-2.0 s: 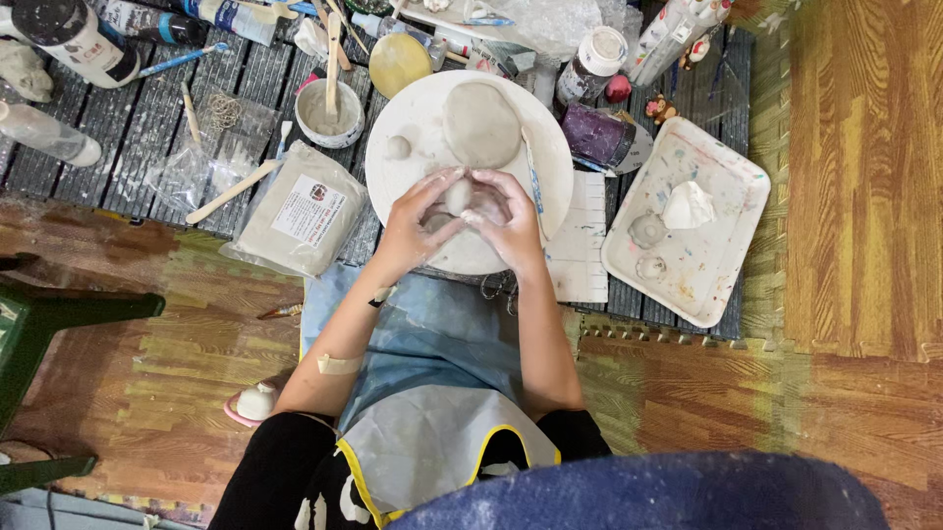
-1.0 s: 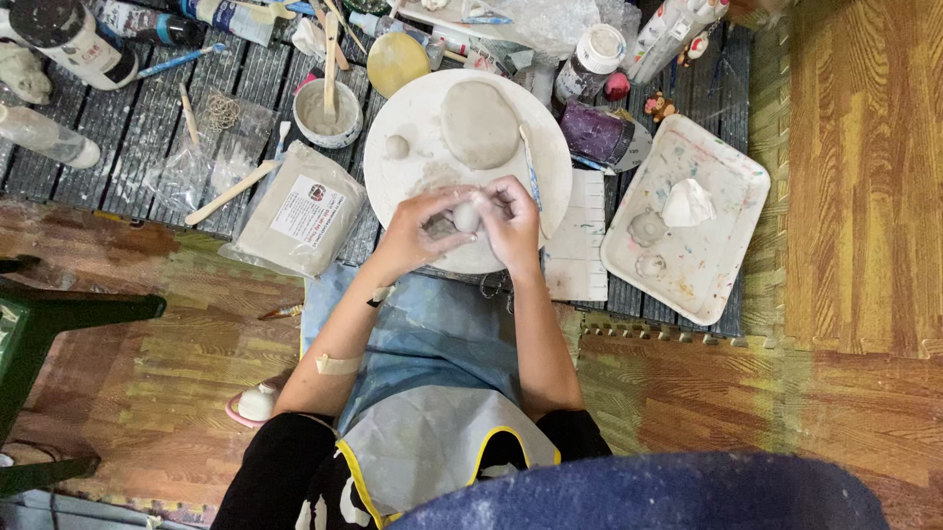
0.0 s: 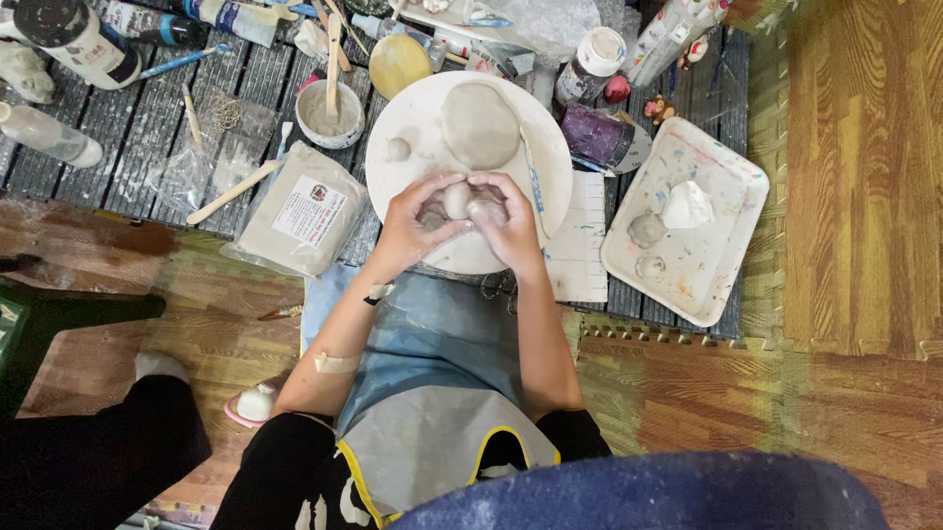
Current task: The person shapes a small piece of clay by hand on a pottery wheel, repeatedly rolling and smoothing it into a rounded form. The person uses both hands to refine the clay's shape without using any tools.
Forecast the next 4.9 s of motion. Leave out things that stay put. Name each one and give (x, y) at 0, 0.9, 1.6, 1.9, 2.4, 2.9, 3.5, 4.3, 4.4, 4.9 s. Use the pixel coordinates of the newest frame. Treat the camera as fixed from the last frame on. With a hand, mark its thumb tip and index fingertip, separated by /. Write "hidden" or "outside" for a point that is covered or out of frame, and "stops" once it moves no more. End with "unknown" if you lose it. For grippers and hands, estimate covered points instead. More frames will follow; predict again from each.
egg-shaped gray clay piece: (458, 200) (457, 207) (451, 198) (451, 196) (451, 198) (455, 201) (455, 202) (415, 219) (413, 229) hidden
left hand: (468, 227)/(461, 179) (466, 229)/(461, 185) (461, 219)/(447, 178) (459, 215)/(445, 178) (454, 221)/(454, 174) (448, 217)/(456, 176) (449, 219)/(456, 179) (432, 230)/(423, 188) (406, 252)/(409, 192) (501, 283)/(504, 236)
right hand: (471, 208)/(475, 182) (472, 206)/(476, 204) (459, 216)/(464, 192) (457, 219)/(466, 202) (451, 231)/(465, 199) (451, 233)/(461, 200) (456, 229)/(469, 217) (483, 203)/(480, 184) (484, 204)/(482, 185) (574, 220)/(573, 194)

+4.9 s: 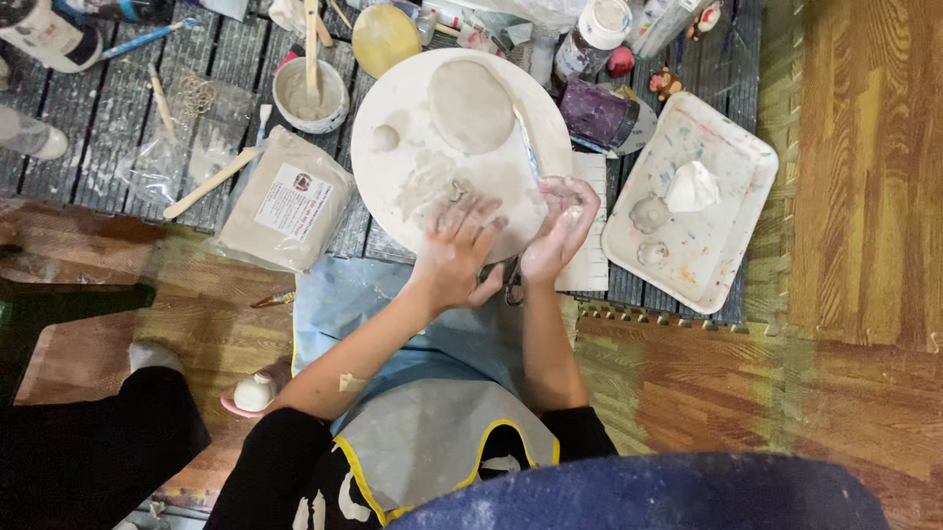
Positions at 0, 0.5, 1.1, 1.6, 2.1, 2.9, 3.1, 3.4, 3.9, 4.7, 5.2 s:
egg-shaped gray clay piece: hidden hidden hidden hidden hidden (440, 185) (442, 189) (463, 188) (488, 195) (482, 197) (484, 188)
blue and white sculpting tool: (532, 158) (544, 159) (570, 132) (577, 71) (583, 90) (539, 124) (540, 133) (543, 149) stops
left hand: (500, 271)/(502, 223) (529, 259)/(523, 199) (522, 260)/(505, 194) (519, 211)/(504, 147) (509, 186)/(502, 132) (452, 209)/(429, 156) (454, 209)/(448, 167) (473, 210)/(458, 156) (495, 223)/(503, 178) (492, 223)/(495, 178) (488, 217)/(489, 170)
right hand: (575, 205)/(574, 177) (556, 198)/(565, 195) (571, 181)/(565, 182) (567, 133)/(564, 129) (566, 143)/(564, 133) (549, 163)/(559, 158) (542, 178)/(558, 172) (493, 183)/(473, 142) (494, 185)/(491, 155) (493, 179)/(492, 150) (483, 188)/(494, 147)

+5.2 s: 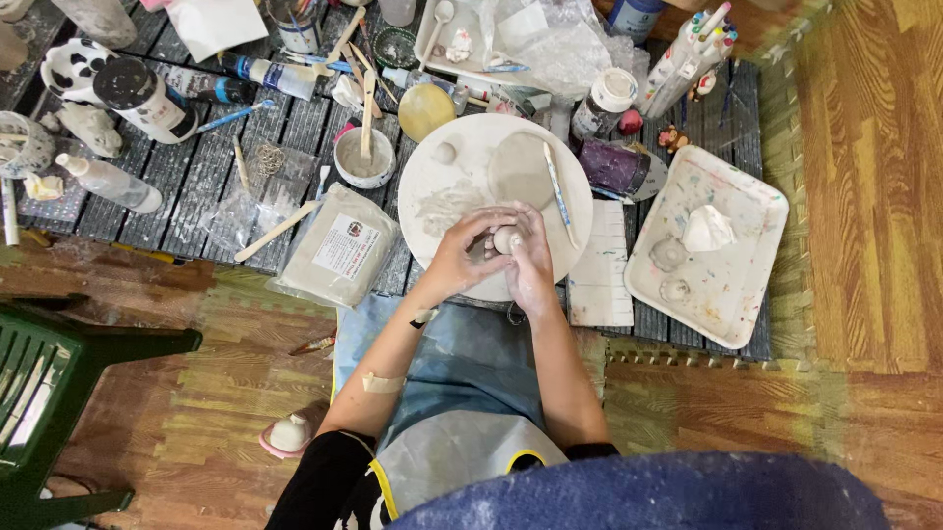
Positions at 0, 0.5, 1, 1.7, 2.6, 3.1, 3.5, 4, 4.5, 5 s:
egg-shaped gray clay piece: (507, 240) (498, 234) (496, 242) (485, 233) (488, 239) (488, 225) (494, 235) (491, 225) (491, 229) (486, 235)
left hand: (511, 265)/(512, 223) (500, 256)/(498, 215) (496, 266)/(502, 226) (493, 256)/(490, 215) (492, 263)/(488, 221) (486, 245)/(483, 202) (492, 254)/(490, 217) (481, 241)/(470, 199) (486, 248)/(483, 214) (489, 257)/(486, 213)
right hand: (506, 240)/(515, 205) (492, 242)/(500, 207) (488, 243)/(496, 207) (512, 228)/(495, 208) (495, 236)/(487, 205) (515, 227)/(500, 199) (515, 231)/(502, 208) (492, 239)/(495, 207) (494, 239)/(502, 210) (500, 243)/(503, 224)

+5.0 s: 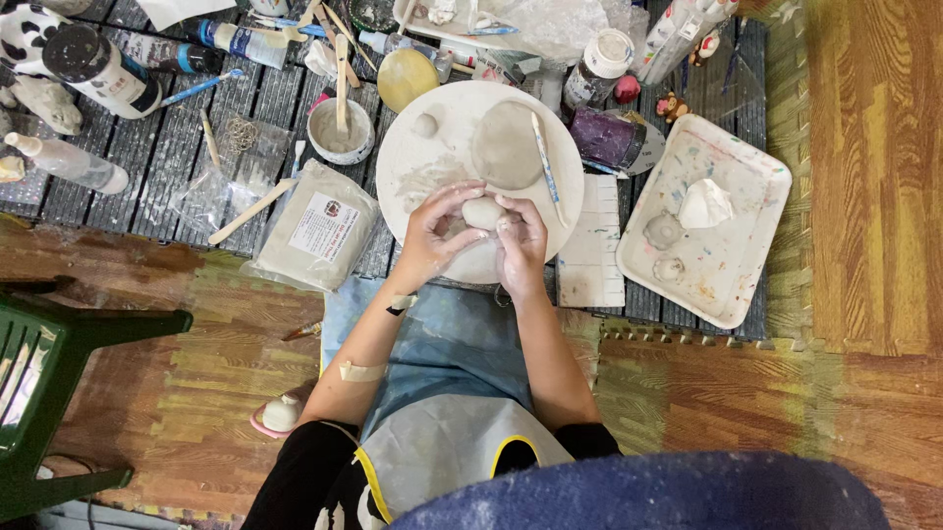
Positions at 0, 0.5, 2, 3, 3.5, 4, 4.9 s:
egg-shaped gray clay piece: (483, 213) (487, 216) (422, 211) (408, 164) (411, 165) (414, 169) (415, 183)
small gray clay ball: (424, 125) (424, 125) hidden (428, 127) (419, 138) (425, 140) (427, 157)
left hand: (487, 237)/(482, 190) (485, 238)/(480, 194) (443, 213)/(433, 189) (427, 173)/(406, 138) (428, 173)/(406, 141) (429, 177)/(407, 144) (432, 185)/(411, 154)
right hand: (498, 222)/(501, 201) (515, 211)/(505, 200) (417, 158)/(403, 128) (442, 139)/(432, 109) (434, 154)/(423, 132) (438, 153)/(429, 132) (439, 170)/(432, 142)

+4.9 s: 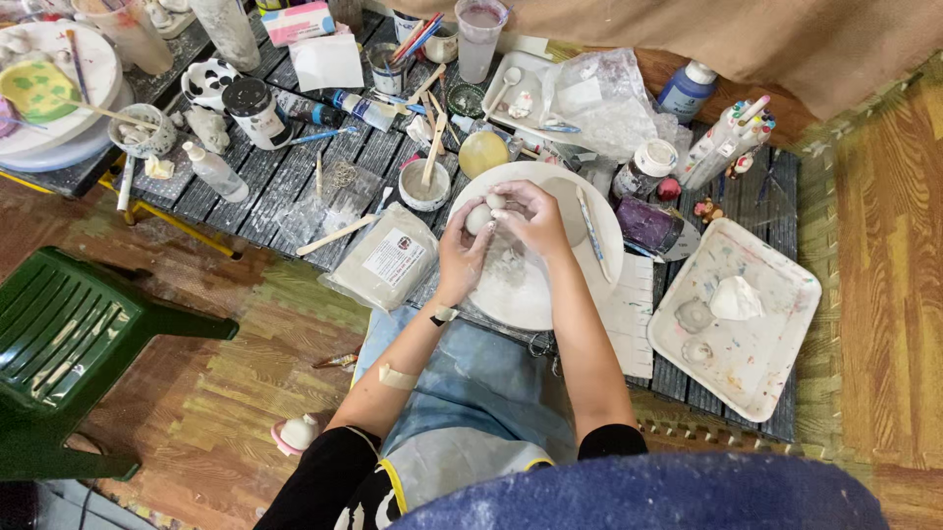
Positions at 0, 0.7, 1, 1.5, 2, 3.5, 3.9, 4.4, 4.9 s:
egg-shaped gray clay piece: (479, 219) (478, 221) (472, 220) (488, 232) (500, 254) (495, 261) (482, 261) (488, 271) (492, 272)
small gray clay ball: (497, 199) (516, 187) (510, 188) (499, 192) stops
left hand: (493, 223)/(481, 196) (492, 225)/(477, 203) (495, 227)/(478, 200) (489, 245)/(487, 212) (503, 263)/(504, 227) (499, 265)/(507, 246) (499, 270)/(491, 241) (476, 258)/(499, 256) (482, 252)/(496, 245)
right hand: (499, 214)/(499, 191) (512, 201)/(513, 185) (497, 222)/(495, 204) (509, 233)/(508, 213) (510, 258)/(513, 248) (512, 251)/(504, 257) (514, 256)/(514, 234) (489, 279)/(491, 248) (493, 267)/(493, 240)

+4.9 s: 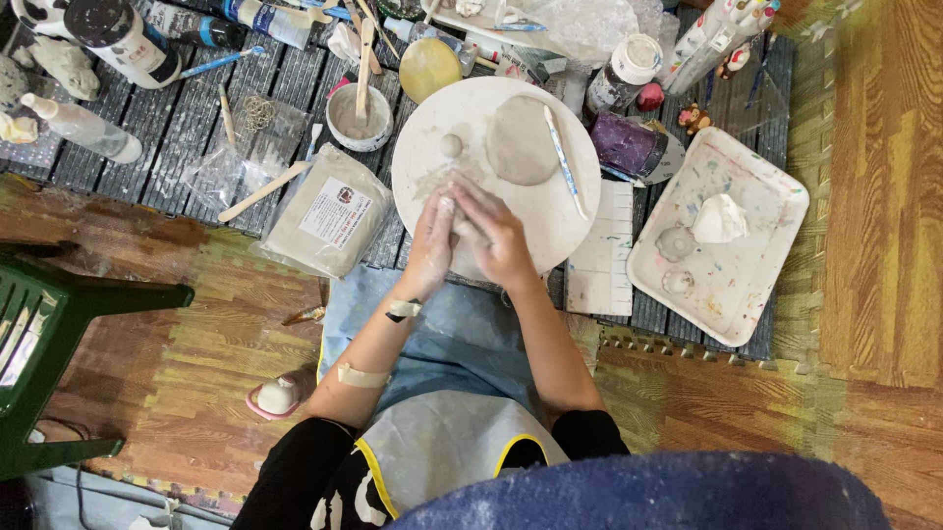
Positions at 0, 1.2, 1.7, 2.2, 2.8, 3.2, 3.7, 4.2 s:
egg-shaped gray clay piece: (461, 225) (443, 208) (452, 205) (460, 210) (456, 203) (457, 208) stops
left hand: (447, 202)/(463, 190) (421, 196)/(451, 189) (447, 208)/(447, 176) (451, 207)/(467, 180) (449, 212)/(457, 179) (441, 205)/(466, 182) (440, 202)/(472, 199) (438, 200)/(468, 202)
right hand: (460, 222)/(456, 190) (457, 219)/(467, 212) (451, 231)/(463, 185) (451, 233)/(463, 194) (458, 227)/(463, 179) (451, 232)/(461, 186) (449, 235)/(467, 193) (447, 242)/(455, 220)

